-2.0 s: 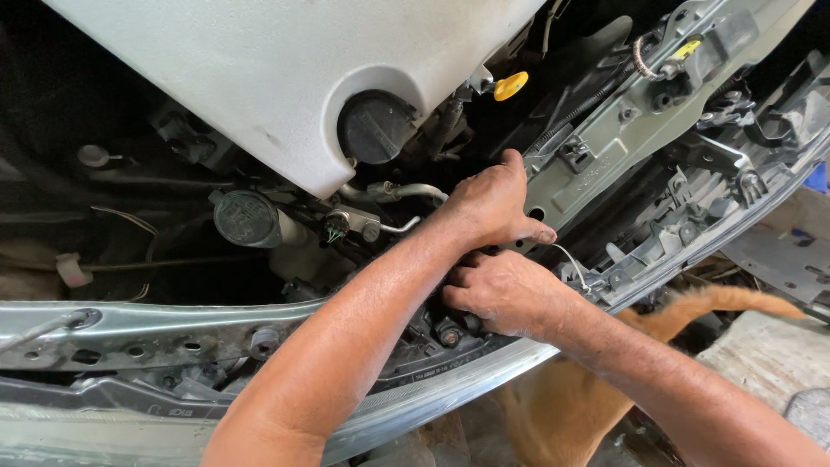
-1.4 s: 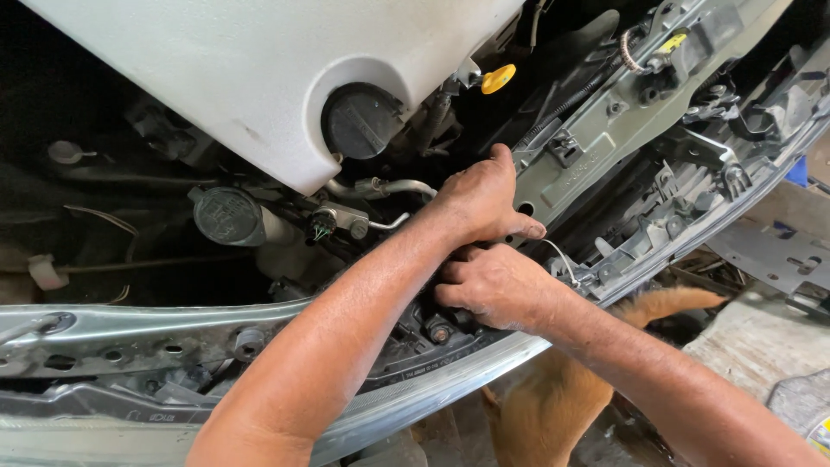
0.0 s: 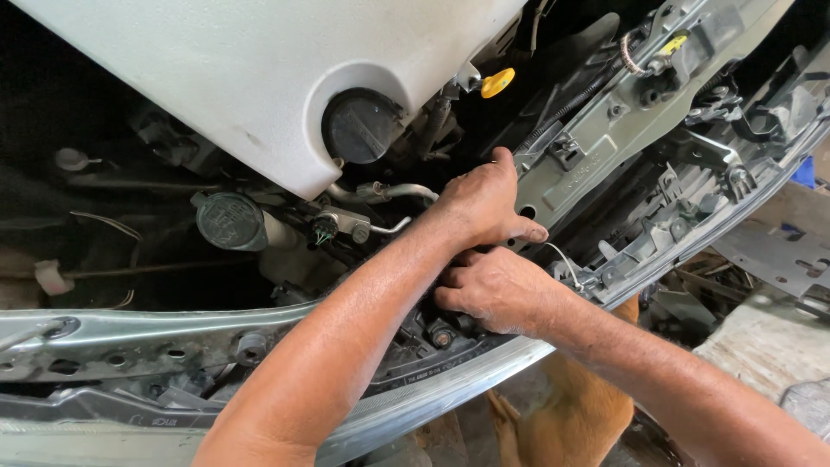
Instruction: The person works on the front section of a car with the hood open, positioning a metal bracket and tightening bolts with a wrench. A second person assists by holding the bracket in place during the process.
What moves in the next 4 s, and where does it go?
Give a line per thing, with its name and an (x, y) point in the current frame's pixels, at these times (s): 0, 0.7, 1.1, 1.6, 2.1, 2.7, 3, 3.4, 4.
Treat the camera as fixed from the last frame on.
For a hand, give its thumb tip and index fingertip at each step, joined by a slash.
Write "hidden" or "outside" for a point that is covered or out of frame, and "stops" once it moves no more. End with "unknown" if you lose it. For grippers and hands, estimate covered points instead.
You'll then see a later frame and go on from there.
long grey-green metal bracket: (622, 128) (624, 128) (620, 131) (622, 130) (622, 131) (632, 130) (641, 124) (642, 129) (617, 136)
left hand: (539, 239)/(495, 163) (537, 240)/(493, 159) (534, 241)/(492, 159) (536, 242)/(494, 166) (536, 244)/(492, 157) (543, 242)/(501, 151) (550, 238)/(506, 160) (547, 239)/(505, 150) (539, 236)/(498, 141)
right hand: (468, 308)/(444, 297) (472, 313)/(453, 302) (464, 316)/(452, 295) (463, 315)/(449, 302) (459, 316)/(431, 296) (458, 299)/(461, 290) (456, 287)/(467, 293) (443, 297)/(465, 295) (442, 289)/(460, 300)

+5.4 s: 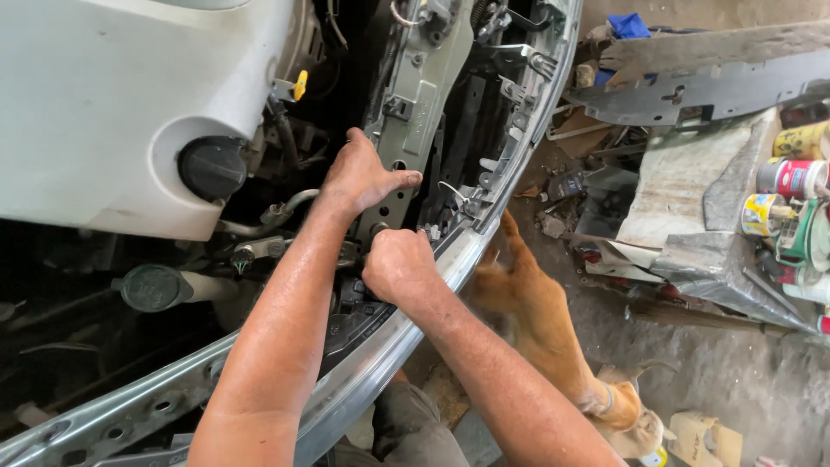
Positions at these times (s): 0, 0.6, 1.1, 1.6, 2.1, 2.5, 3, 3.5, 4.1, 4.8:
long grey-green metal bracket: (425, 75) (432, 77) (424, 71) (417, 60) (418, 66) (425, 63) (419, 64) (416, 75) (410, 76) (408, 77)
left hand: (417, 182)/(357, 142) (420, 183)/(360, 142) (414, 204)/(336, 130) (414, 191)/(333, 126) (417, 192)/(332, 133) (422, 187)/(332, 129) (376, 224)/(334, 200) (372, 224)/(339, 206) (369, 223)/(332, 207) (370, 224)/(331, 207)
right hand: (372, 263)/(383, 259) (377, 263)/(382, 261) (357, 259)/(362, 259) (349, 251)/(360, 255) (360, 261)/(369, 255) (362, 256)/(371, 253) (361, 256)/(361, 253) (360, 261)/(360, 257) (356, 273)/(366, 261) (357, 265)/(363, 264)

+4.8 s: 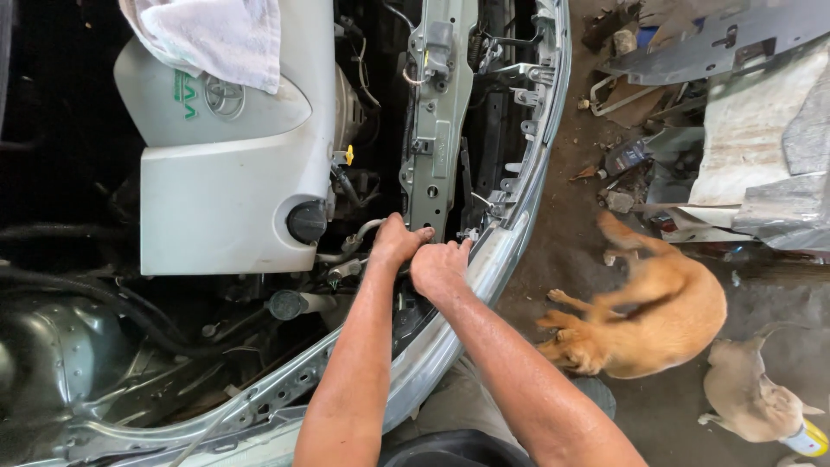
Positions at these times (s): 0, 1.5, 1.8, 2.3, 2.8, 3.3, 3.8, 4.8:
long grey-green metal bracket: (441, 113) (440, 111) (440, 113) (435, 109) (436, 107) (424, 100) (430, 114) (424, 113)
left hand: (431, 232)/(401, 224) (430, 231)/(400, 223) (430, 230)/(401, 223) (428, 228)/(401, 223) (428, 226)/(400, 221) (429, 217)/(401, 216) stops
right hand: (423, 266)/(429, 264) (425, 262)/(431, 256) (425, 262)/(428, 258) (426, 260)/(428, 254) (421, 263)/(428, 257) (408, 110)/(408, 97) (401, 99)/(402, 76) (399, 93)/(402, 83)

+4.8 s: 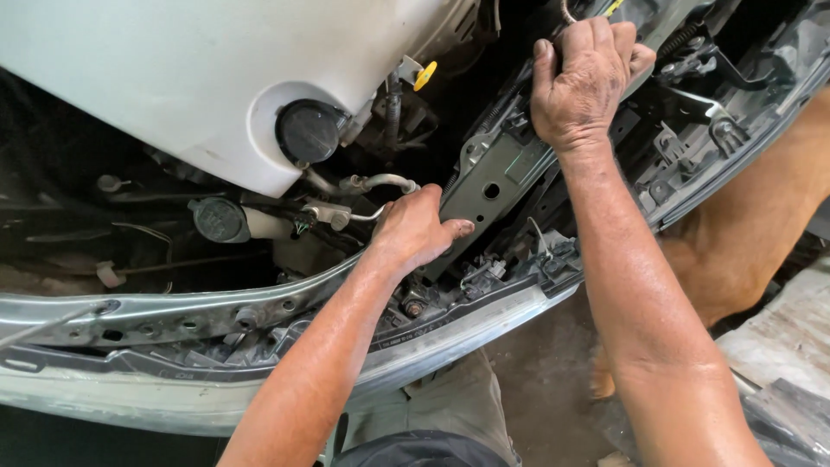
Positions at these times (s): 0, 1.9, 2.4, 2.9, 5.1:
long grey-green metal bracket: (558, 110) (510, 134) (512, 129) (557, 102) (524, 133)
left hand: (470, 231)/(435, 213) (459, 220)/(425, 203) (458, 216)/(424, 196) (464, 220)/(428, 201) (506, 219)/(482, 110)

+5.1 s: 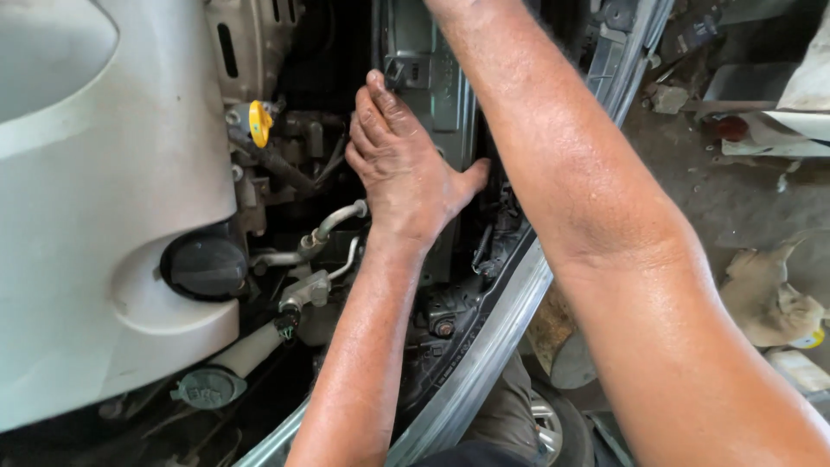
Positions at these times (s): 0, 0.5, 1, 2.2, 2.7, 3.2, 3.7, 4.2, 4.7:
long grey-green metal bracket: (434, 65) (437, 73) (428, 68) (430, 41) (432, 48) (440, 45) (438, 21) (448, 1) outside
left hand: (485, 164)/(372, 80) (492, 158)/(370, 81) (484, 164)/(367, 83) (427, 116)/(357, 71) (444, 121)/(354, 71) (480, 145)/(355, 72) (481, 142)/(351, 67) (494, 146)/(353, 65) (452, 131)/(413, 112)

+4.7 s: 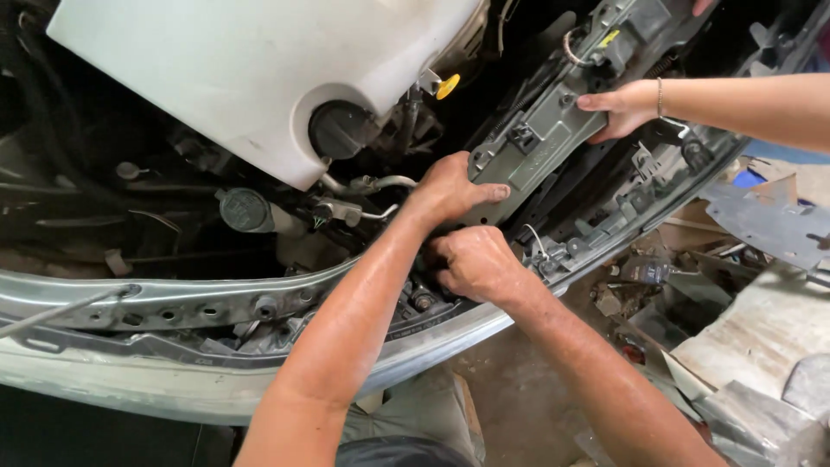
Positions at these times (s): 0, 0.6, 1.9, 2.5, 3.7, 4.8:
long grey-green metal bracket: (568, 119) (566, 118) (556, 117) (553, 111) (582, 110) (585, 99)
left hand: (504, 195)/(484, 172) (503, 192)/(486, 174) (503, 193)/(470, 183) (503, 195)/(469, 185) (520, 195)/(485, 181) (521, 187)/(497, 166)
right hand: (445, 272)/(439, 260) (440, 267)/(434, 260) (449, 284)/(425, 274) (449, 283)/(433, 277) (450, 272)/(449, 267) (433, 256)/(451, 271)

